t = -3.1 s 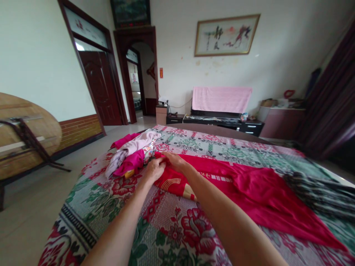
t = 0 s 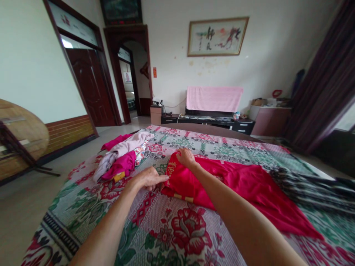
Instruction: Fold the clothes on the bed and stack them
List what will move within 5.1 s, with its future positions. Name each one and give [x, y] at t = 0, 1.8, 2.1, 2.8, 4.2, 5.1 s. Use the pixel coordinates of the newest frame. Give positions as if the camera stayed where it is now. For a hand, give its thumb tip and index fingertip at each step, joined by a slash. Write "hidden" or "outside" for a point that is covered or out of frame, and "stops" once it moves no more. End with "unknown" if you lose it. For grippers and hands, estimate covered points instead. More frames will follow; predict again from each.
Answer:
red shirt with gold print: [233, 186] [229, 186] [233, 185] [242, 192] [248, 191] [246, 189]
left hand: [169, 178]/[156, 187] [163, 189]/[156, 190] [172, 179]/[166, 182] [215, 184]/[210, 187] [192, 201]/[197, 200] [204, 200]/[189, 201]

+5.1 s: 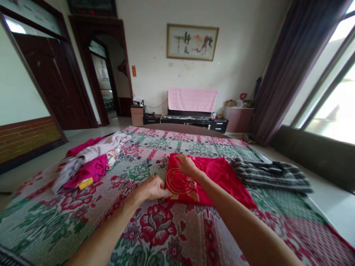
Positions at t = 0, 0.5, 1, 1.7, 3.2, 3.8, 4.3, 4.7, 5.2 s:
red shirt with gold print: [209, 179] [206, 178] [191, 179] [197, 175] [196, 179] stops
left hand: [173, 193]/[160, 197] [171, 193]/[158, 196] [157, 182]/[154, 183] [201, 180]/[200, 180] [191, 183]/[187, 170] [190, 182]/[186, 169] [183, 173]/[180, 167] [182, 174]/[181, 169] [181, 175]/[183, 172]

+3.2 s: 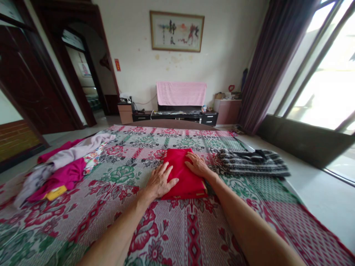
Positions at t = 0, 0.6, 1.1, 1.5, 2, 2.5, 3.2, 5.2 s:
red shirt with gold print: [183, 174] [182, 174] [182, 175] [181, 174] [181, 174] [182, 175] [184, 179] [177, 186]
left hand: [176, 179]/[173, 166] [175, 179]/[172, 166] [168, 170]/[166, 164] [167, 171]/[167, 165] [167, 172]/[170, 168] [167, 170]/[167, 165] [171, 175]/[171, 176] unknown
right hand: [186, 163]/[184, 156] [194, 158]/[194, 153] [198, 167]/[201, 178] [199, 174]/[200, 177] [197, 179]/[199, 176] unknown

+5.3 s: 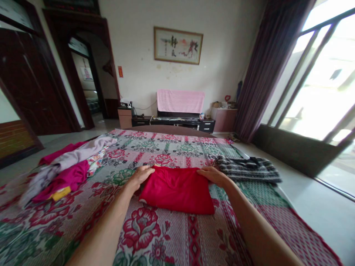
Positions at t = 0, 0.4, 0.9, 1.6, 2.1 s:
red shirt with gold print: [177, 190] [176, 189] [184, 185] [251, 164] [245, 162]
left hand: [154, 170]/[156, 170] [155, 170]/[155, 165] [160, 169]/[157, 166] [224, 150]/[224, 148] [222, 149]/[218, 146]
right hand: [195, 171]/[200, 177] [200, 177]/[198, 176] [211, 168]/[210, 167] [277, 147]/[277, 144] [264, 150]/[265, 148]

